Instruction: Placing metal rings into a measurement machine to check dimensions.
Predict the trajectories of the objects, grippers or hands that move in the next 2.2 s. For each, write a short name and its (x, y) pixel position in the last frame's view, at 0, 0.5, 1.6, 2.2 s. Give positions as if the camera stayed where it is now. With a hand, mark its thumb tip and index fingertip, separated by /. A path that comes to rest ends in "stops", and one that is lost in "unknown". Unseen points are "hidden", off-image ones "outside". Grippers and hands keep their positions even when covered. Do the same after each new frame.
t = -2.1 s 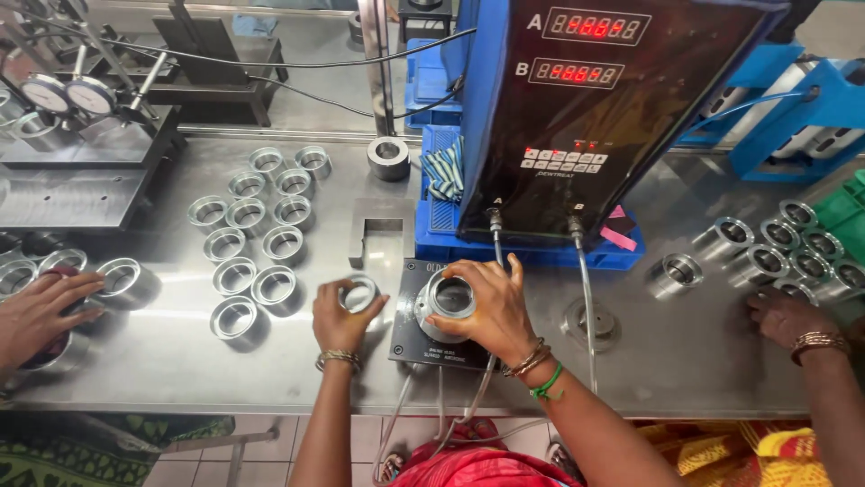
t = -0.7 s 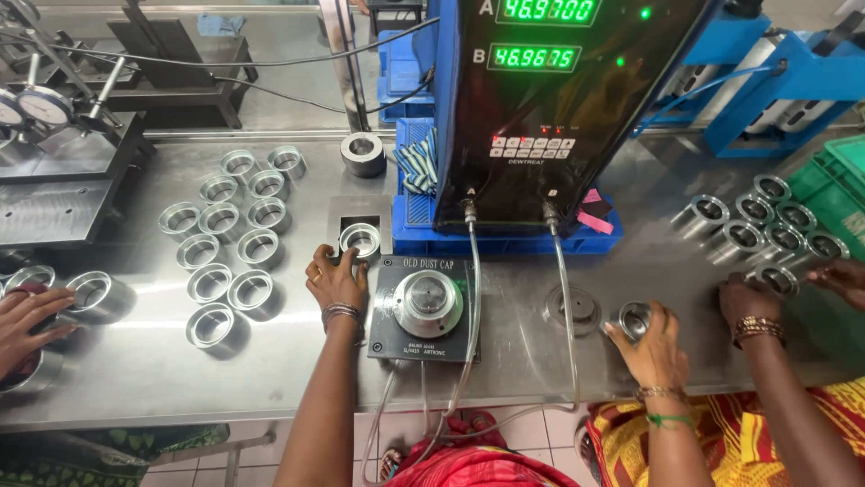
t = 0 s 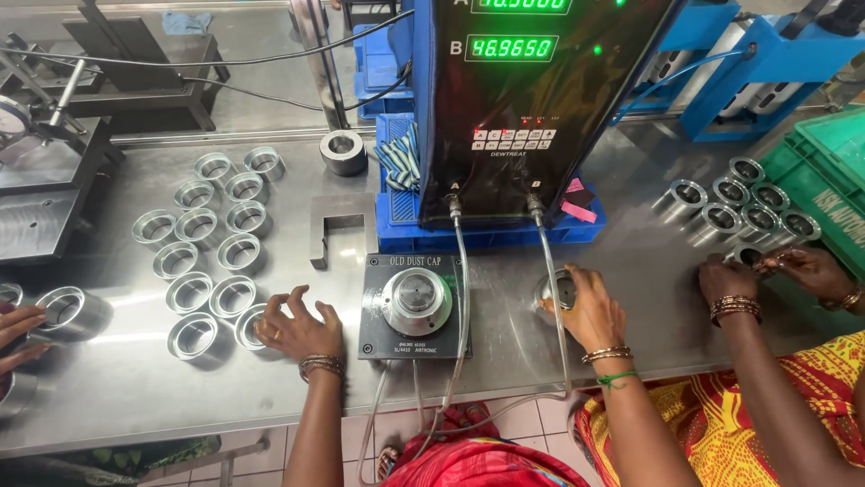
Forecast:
shiny metal ring: (416, 292) (416, 292) (319, 294) (349, 260)
shiny metal ring: (560, 292) (565, 287) (417, 285) (422, 294)
shiny metal ring: hidden hidden (612, 299) (632, 302)
left hand: (319, 308)/(303, 290) (372, 288)/(357, 273) (348, 295)/(305, 279) (355, 281)/(337, 263)
right hand: (543, 305)/(570, 265) (544, 306)/(576, 262) (394, 327)/(410, 251) (605, 317)/(626, 303)

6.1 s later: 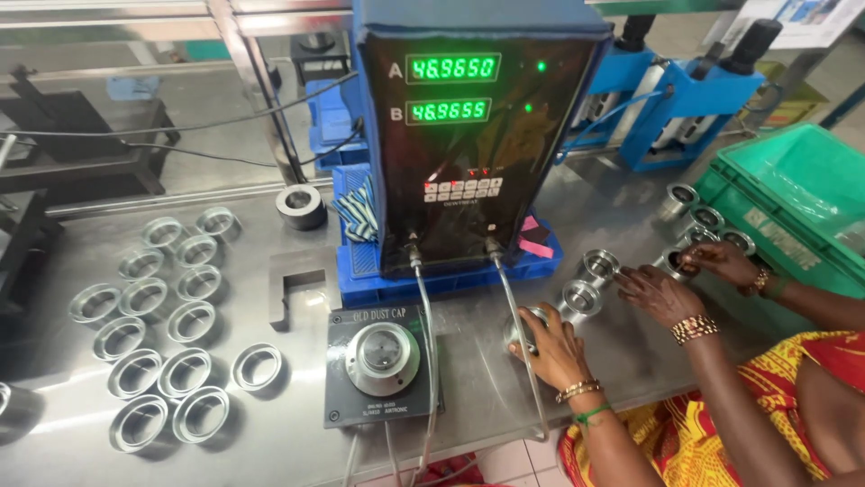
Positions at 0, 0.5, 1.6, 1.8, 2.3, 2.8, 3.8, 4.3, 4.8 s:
shiny metal ring: (257, 367) (257, 367) (257, 367) (257, 367) (257, 367) (229, 395) (164, 443) stops
shiny metal ring: (383, 349) (386, 354) (298, 351) (308, 342) (297, 312) (280, 351) (204, 390) stops
shiny metal ring: (530, 329) (557, 310) (377, 359) (377, 359) (377, 359) (377, 359) (386, 359) (383, 357) (271, 335)
shiny metal ring: (580, 300) (580, 300) (580, 300) (569, 299) (587, 351) (519, 332) (527, 334) (520, 308) (380, 357)
right hand: (511, 349)/(519, 306) (532, 323)/(556, 278) (400, 359)/(407, 304) (540, 306)/(557, 284) (558, 363)/(590, 328) (503, 350)/(521, 306) (510, 352)/(524, 310) (491, 331)/(514, 281) (364, 394)/(358, 334)

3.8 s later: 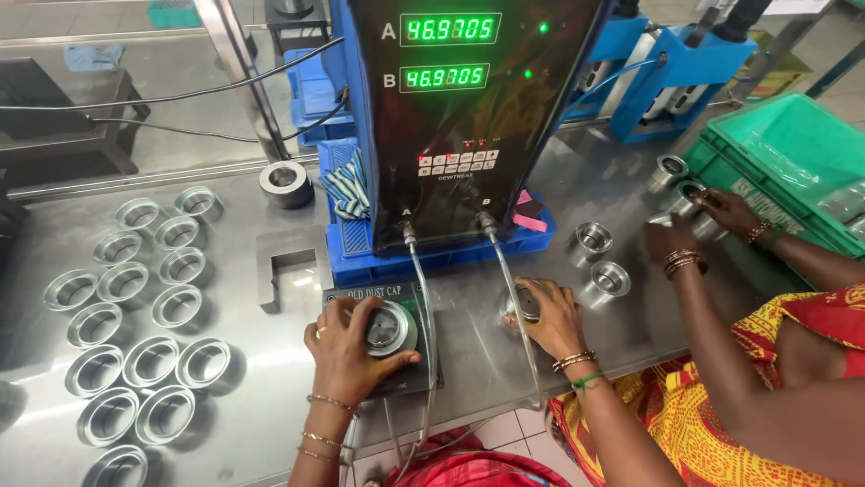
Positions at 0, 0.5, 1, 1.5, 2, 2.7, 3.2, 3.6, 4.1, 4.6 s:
shiny metal ring: (204, 364) (204, 364) (204, 364) (204, 364) (204, 364) (204, 364) (143, 373) (33, 419) stops
shiny metal ring: (385, 329) (383, 327) (269, 307) (303, 327) (300, 298) (279, 347) (214, 350) (200, 358) stops
shiny metal ring: (522, 304) (517, 278) (379, 327) (377, 328) (377, 328) (377, 328) (377, 328) (377, 328) (381, 330) (296, 298)
shiny metal ring: (607, 281) (607, 281) (607, 281) (607, 281) (601, 315) (555, 310) (527, 302) (516, 311) (546, 287) (387, 324)
shiny metal ring: (151, 361) (151, 361) (151, 361) (151, 361) (151, 361) (151, 361) (89, 370) outside stops
shiny metal ring: (95, 371) (95, 371) (95, 371) (95, 371) (95, 371) (95, 371) (26, 388) outside stops
left hand: (415, 360)/(378, 300) (412, 353)/(382, 305) (309, 308)/(265, 328) (330, 336)/(307, 331) (323, 314)/(295, 293) (302, 337)/(279, 344) (244, 334)/(218, 338) (347, 333)/(324, 312) (407, 366)/(376, 304) (342, 311)/(291, 282)
right hand: (506, 322)/(520, 281) (490, 300)/(512, 251) (365, 363)/(357, 304) (483, 280)/(495, 254) (575, 327)/(609, 305) (535, 315)/(569, 284) (520, 328)/(520, 281) (504, 330)/(518, 286) (520, 304)/(551, 264) (373, 358)/(384, 284)

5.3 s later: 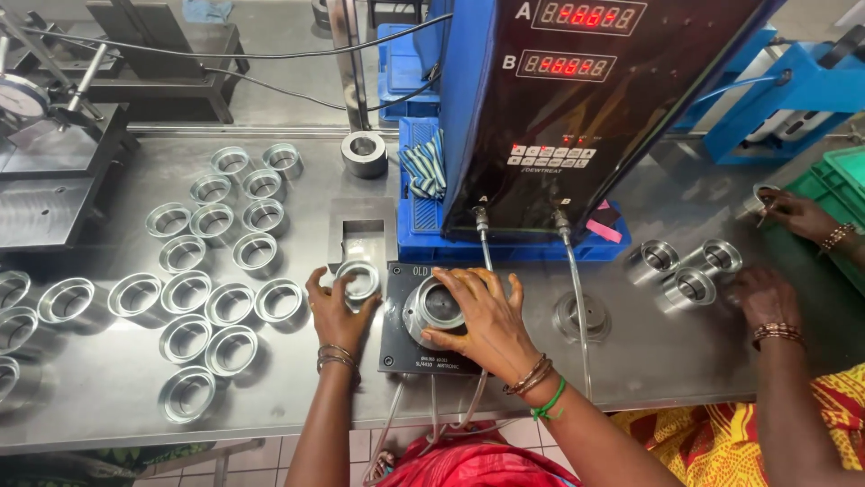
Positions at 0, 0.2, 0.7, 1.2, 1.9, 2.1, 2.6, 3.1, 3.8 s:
shiny metal ring: (277, 300) (277, 300) (277, 300) (277, 300) (231, 292) (239, 289) stops
shiny metal ring: (357, 281) (362, 266) (367, 249) (340, 296) (279, 289) (286, 285) stops
shiny metal ring: (441, 300) (440, 307) (440, 310) (440, 310) (440, 310) (440, 310) (440, 309) (444, 312) (348, 271)
shiny metal ring: (688, 288) (688, 288) (688, 288) (669, 330) (588, 313) (578, 313) (572, 322) (599, 307) (450, 306)
left hand: (379, 300)/(354, 280) (375, 288)/(355, 267) (378, 271)/(353, 251) (369, 301)/(335, 302) (312, 293)/(279, 302) (328, 294)/(298, 289) (469, 330)/(429, 275) (462, 344)/(440, 286) (386, 279)/(349, 264)
right hand: (424, 338)/(439, 271) (428, 341)/(441, 274) (644, 325)/(690, 297) (642, 340)/(678, 327) (567, 323)/(600, 289) (564, 325)/(588, 285) (579, 337)/(578, 296) (574, 316)/(603, 281) (430, 337)/(443, 276)

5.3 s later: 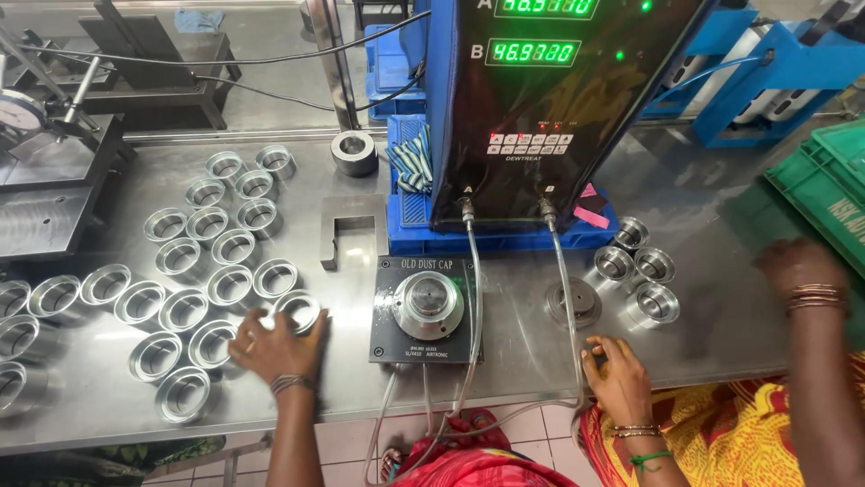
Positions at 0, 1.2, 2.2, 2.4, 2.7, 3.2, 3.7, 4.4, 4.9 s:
shiny metal ring: (297, 313) (246, 313) stops
blue striped cloth: (409, 164) (554, 321) (577, 378) (481, 280) (414, 164) (401, 194) stops
left hand: (325, 315)/(293, 327) (545, 356)/(553, 303) (576, 360)/(574, 343) (473, 241)/(486, 261) (405, 151)/(403, 155) (367, 220)/(424, 271) (370, 309)/(415, 333) (395, 472)/(413, 461) outside
right hand: (585, 354)/(591, 341) (594, 289)/(533, 266) (550, 358)/(534, 329) (530, 358)/(507, 332) (576, 352)/(542, 330) (598, 365)/(576, 347) (543, 371)/(523, 359) stops

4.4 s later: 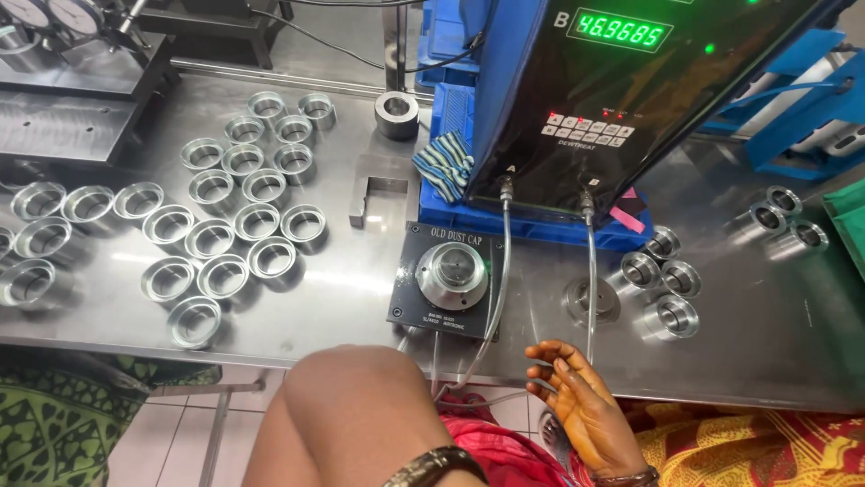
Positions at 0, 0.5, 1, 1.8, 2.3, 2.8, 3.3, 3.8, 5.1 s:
shiny metal ring: (454, 266) (454, 266) (454, 266) (468, 274) (469, 275) (376, 229) (392, 232) (390, 214) (329, 254)
shiny metal ring: (672, 318) (672, 318) (672, 318) (672, 318) (671, 328) (677, 327) (603, 292) (597, 295) (460, 267)
left hand: (415, 435)/(432, 427) (443, 485)/(482, 463) outside (509, 323)/(482, 268) (486, 311)/(470, 246) (407, 244)/(371, 251) (408, 256)/(393, 237) (408, 236)/(385, 216) (373, 242)/(347, 237)
right hand: (564, 361)/(543, 346) (565, 367)/(545, 352) (570, 377)/(553, 358) (627, 331)/(650, 312) (635, 331)/(668, 327) (644, 323)/(688, 314) (577, 302)/(618, 270) (586, 307)/(614, 270) (441, 294)/(463, 234)

